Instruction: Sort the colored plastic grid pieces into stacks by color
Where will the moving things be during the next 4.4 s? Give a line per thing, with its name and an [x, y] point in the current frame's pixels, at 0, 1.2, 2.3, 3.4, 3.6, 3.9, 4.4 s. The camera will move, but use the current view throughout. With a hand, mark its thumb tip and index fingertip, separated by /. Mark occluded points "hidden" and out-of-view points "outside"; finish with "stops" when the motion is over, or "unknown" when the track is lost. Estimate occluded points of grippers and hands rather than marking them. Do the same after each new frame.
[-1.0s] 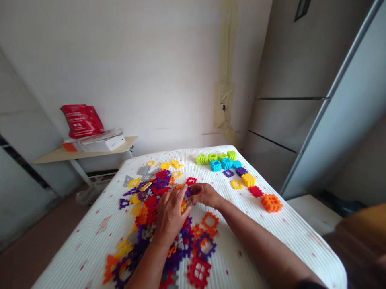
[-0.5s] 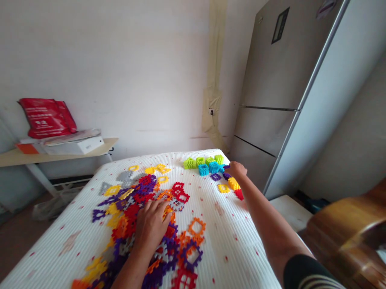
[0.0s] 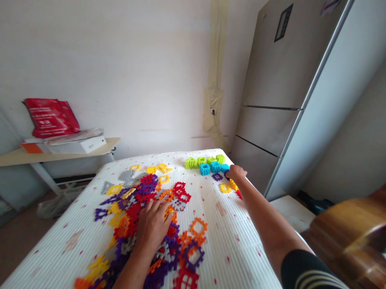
purple square frame piece: hidden hidden [168, 229] [178, 206] stops
left hand: [169, 211]/[171, 204] [169, 211]/[171, 207] [166, 229]/[171, 224] [182, 225]/[183, 208] [182, 224]/[182, 214] [180, 220]/[178, 227] [181, 222]/[179, 227]
right hand: [228, 175]/[230, 170] [219, 181]/[217, 182] [211, 181]/[211, 182] [199, 203]/[192, 204] [193, 207]/[184, 206] [189, 205]/[183, 198] [184, 210]/[182, 204]

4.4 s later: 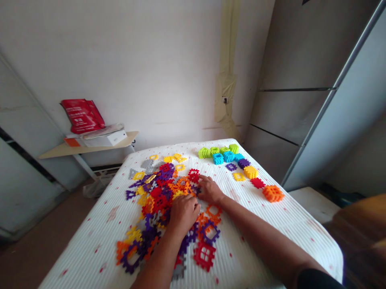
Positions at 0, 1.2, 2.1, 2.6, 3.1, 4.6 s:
purple square frame piece: [195, 189] [218, 181] [230, 165] stops
left hand: [197, 204]/[196, 209] [197, 202]/[197, 206] [196, 203]/[196, 207] [196, 203]/[196, 207] [188, 189]/[191, 193] [164, 183]/[166, 182]
right hand: [200, 195]/[197, 190] [222, 183]/[224, 179] [232, 168]/[232, 169] [229, 168]/[230, 168] [214, 175]/[213, 177] [214, 177]/[213, 180]

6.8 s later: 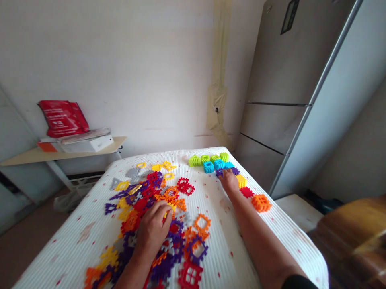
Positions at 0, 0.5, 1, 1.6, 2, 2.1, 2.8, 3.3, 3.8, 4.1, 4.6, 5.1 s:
purple square frame piece: hidden hidden [155, 176] [159, 176] [160, 177] [160, 177] [166, 179] [169, 176] [169, 176] [169, 176] [170, 174] [162, 197]
left hand: [169, 211]/[172, 209] [169, 211]/[172, 210] [156, 186]/[159, 188] [162, 186]/[158, 174] [159, 186]/[159, 177] [159, 186]/[159, 178] [154, 185]/[162, 182] [159, 205]/[168, 200] [164, 198]/[167, 202] [169, 177]/[172, 171] [168, 179]/[171, 174] [160, 200]/[160, 201]
right hand: [221, 176]/[222, 175] [222, 177]/[222, 178] [209, 179]/[207, 178] [203, 186]/[201, 189] stops

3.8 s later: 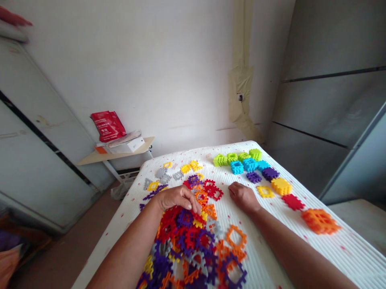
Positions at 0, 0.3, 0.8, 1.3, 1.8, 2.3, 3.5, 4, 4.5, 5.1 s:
purple square frame piece: [194, 180] [194, 180] [195, 176] [189, 208] [191, 223] [195, 228] [239, 192] [252, 175] stops
left hand: [191, 208]/[195, 212] [195, 180]/[197, 173] [194, 180]/[196, 175] [187, 207]/[187, 208] [179, 231]/[188, 227] [185, 226]/[193, 225] [185, 219]/[189, 215] [185, 218]/[188, 214] stops
right hand: [232, 190]/[231, 195] [232, 190]/[232, 195] [232, 190]/[231, 194] [232, 192]/[231, 196] [234, 194]/[232, 197] [204, 227]/[205, 210] [238, 194]/[245, 190] [251, 181]/[254, 175] [254, 180]/[256, 177] [252, 178]/[251, 174]

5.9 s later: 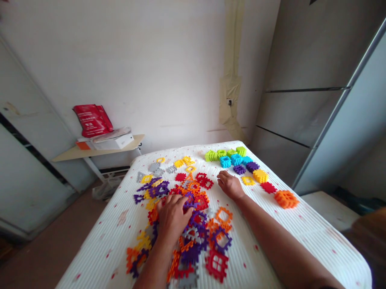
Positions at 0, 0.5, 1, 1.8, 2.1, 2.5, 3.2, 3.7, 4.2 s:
purple square frame piece: [189, 198] [190, 186] [202, 190] [224, 182] [224, 182] [229, 171] [239, 167] stops
left hand: [190, 206]/[189, 200] [186, 201]/[189, 189] [192, 207]/[200, 195] [185, 202]/[190, 195] [184, 202]/[189, 196] [181, 200]/[185, 195] [182, 200]/[186, 195] [163, 195]/[163, 191] [135, 196]/[135, 194]
right hand: [220, 179]/[217, 181] [214, 183]/[211, 184] [206, 186]/[204, 189] [229, 187]/[223, 180] [226, 183]/[228, 180] [230, 176]/[232, 172] [239, 171]/[241, 168] [237, 169]/[240, 166] [217, 180]/[214, 180]

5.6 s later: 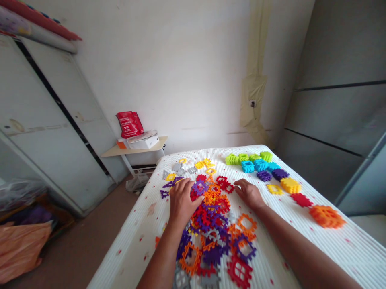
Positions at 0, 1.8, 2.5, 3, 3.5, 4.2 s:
purple square frame piece: [200, 188] [262, 171] stops
right hand: [236, 187]/[233, 187] [260, 175]/[263, 170] [263, 175]/[266, 173] [261, 177]/[266, 173] stops

